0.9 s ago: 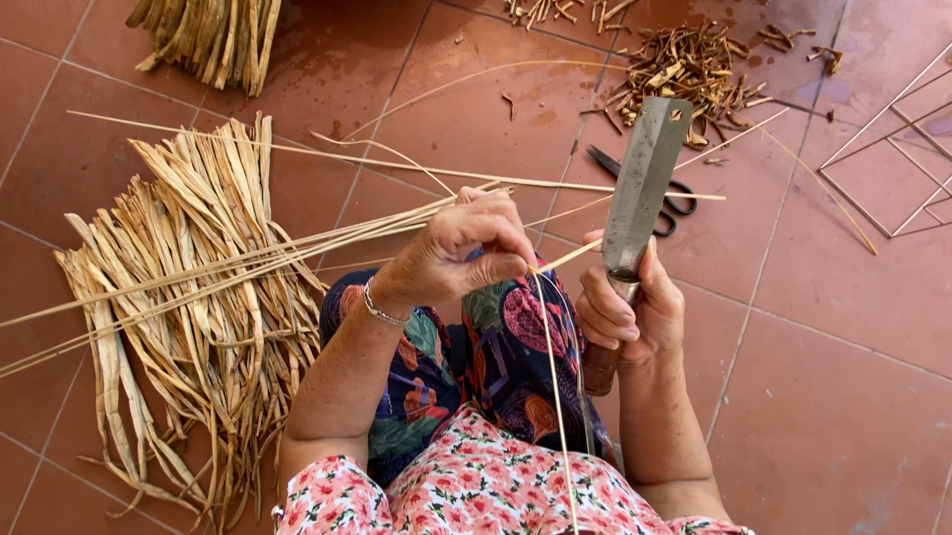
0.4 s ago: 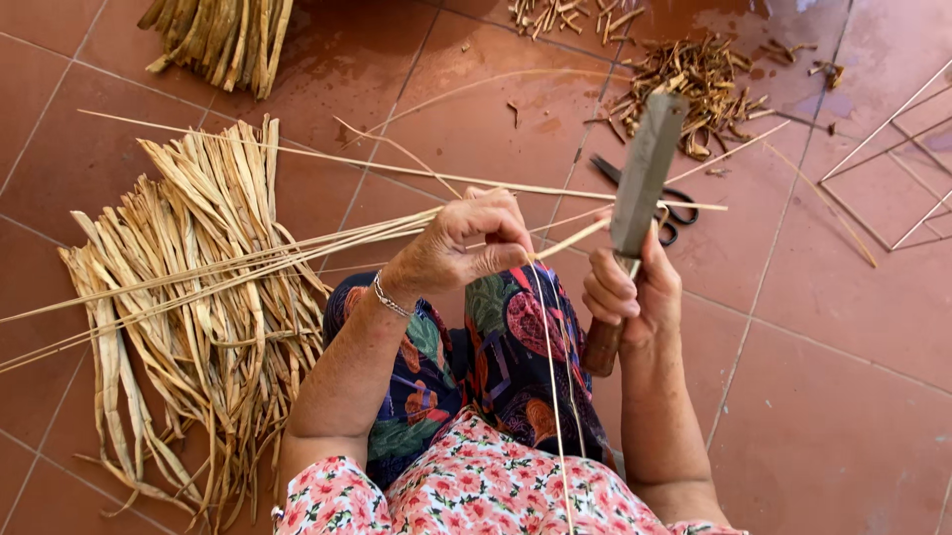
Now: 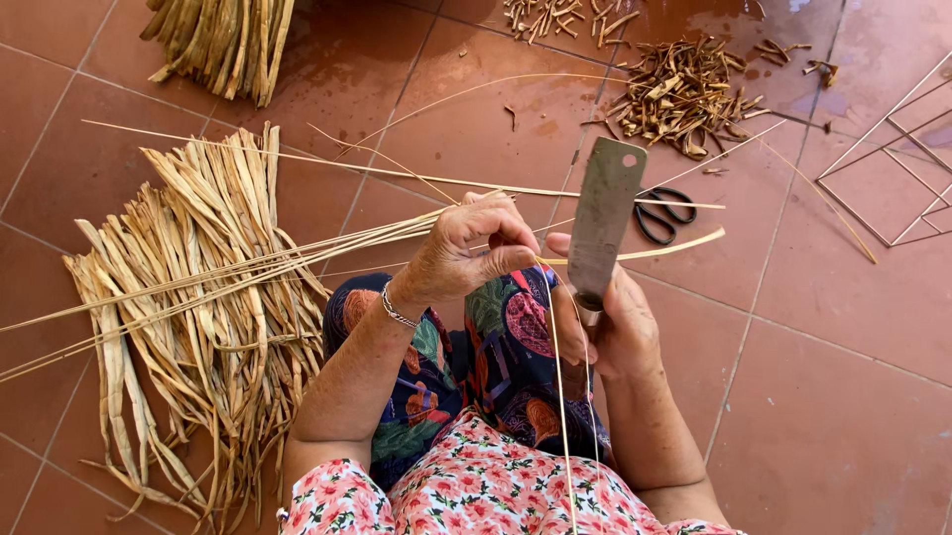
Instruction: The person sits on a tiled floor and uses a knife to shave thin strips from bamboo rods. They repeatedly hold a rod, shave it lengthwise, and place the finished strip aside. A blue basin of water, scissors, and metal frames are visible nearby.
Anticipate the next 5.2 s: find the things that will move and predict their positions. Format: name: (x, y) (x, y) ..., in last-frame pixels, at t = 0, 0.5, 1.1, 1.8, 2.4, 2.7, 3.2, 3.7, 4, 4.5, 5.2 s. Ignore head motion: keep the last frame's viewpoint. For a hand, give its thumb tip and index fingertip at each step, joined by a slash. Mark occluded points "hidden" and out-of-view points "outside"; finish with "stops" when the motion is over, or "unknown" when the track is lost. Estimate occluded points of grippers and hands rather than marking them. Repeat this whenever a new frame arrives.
cleaver knife with wooden handle: (593, 260) (619, 281) (577, 273) (583, 268) (583, 273) (571, 320) (549, 401) (522, 502) (668, 367) (663, 282) (668, 236)
thin split bamboo strip: (540, 263) (537, 242) (553, 266) (545, 264) (551, 266) (535, 322) (574, 524) (497, 451) (534, 390) (537, 333) (530, 277)
left hand: (535, 263)/(529, 254) (526, 242)/(522, 238) (543, 265)/(536, 257) (532, 261)/(525, 252) (536, 261)/(527, 267) (511, 308)/(499, 308) (403, 473)/(409, 463) (474, 409)/(449, 368) (515, 376)/(506, 349) (520, 328)/(518, 317) (526, 279)/(518, 273)
right hand: (622, 277)/(560, 242) (644, 300)/(584, 249) (606, 287)/(549, 253) (616, 285)/(559, 249) (613, 278)/(545, 255) (601, 344)/(535, 319) outside/(491, 526) (622, 510)/(548, 486) (690, 391)/(615, 414) (691, 303)/(623, 279) (697, 234)/(647, 217)

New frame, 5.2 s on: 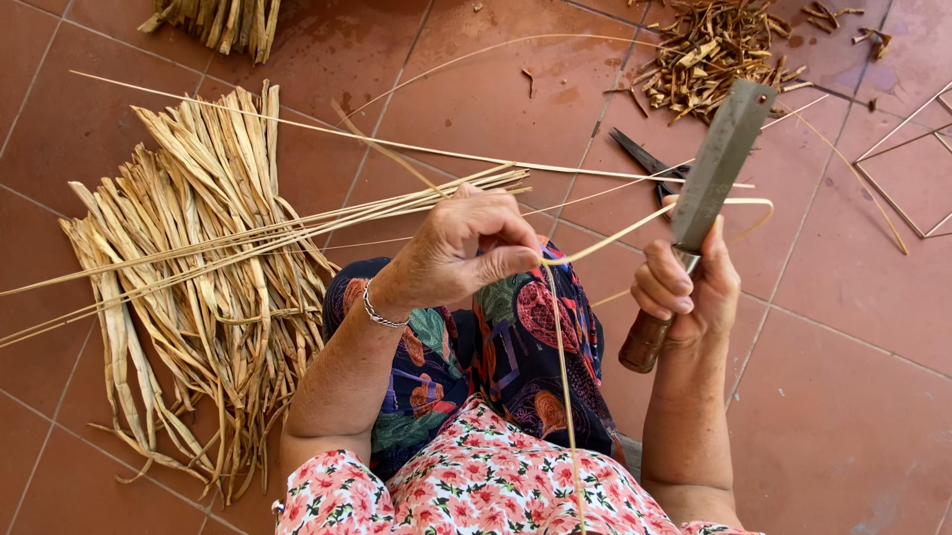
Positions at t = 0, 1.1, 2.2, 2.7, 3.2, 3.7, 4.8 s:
cleaver knife with wooden handle: (695, 223) (655, 228) (588, 198) (587, 190) (612, 186) (544, 194) (563, 192)
thin split bamboo strip: (544, 263) (539, 207) (521, 191) (501, 189) (499, 186) (521, 179) (508, 189)
left hand: (542, 269)/(534, 261) (528, 204)/(529, 198) (513, 194)/(519, 193) (501, 190)/(507, 190) (499, 179)/(504, 179) (526, 172)/(516, 179) (523, 183)/(523, 180)
right hand: (726, 222)/(673, 202) (678, 230)/(610, 193) (609, 175)/(566, 179) (608, 157)/(573, 166) (635, 149)/(597, 149) (550, 176)/(523, 174) (568, 144)/(528, 158)

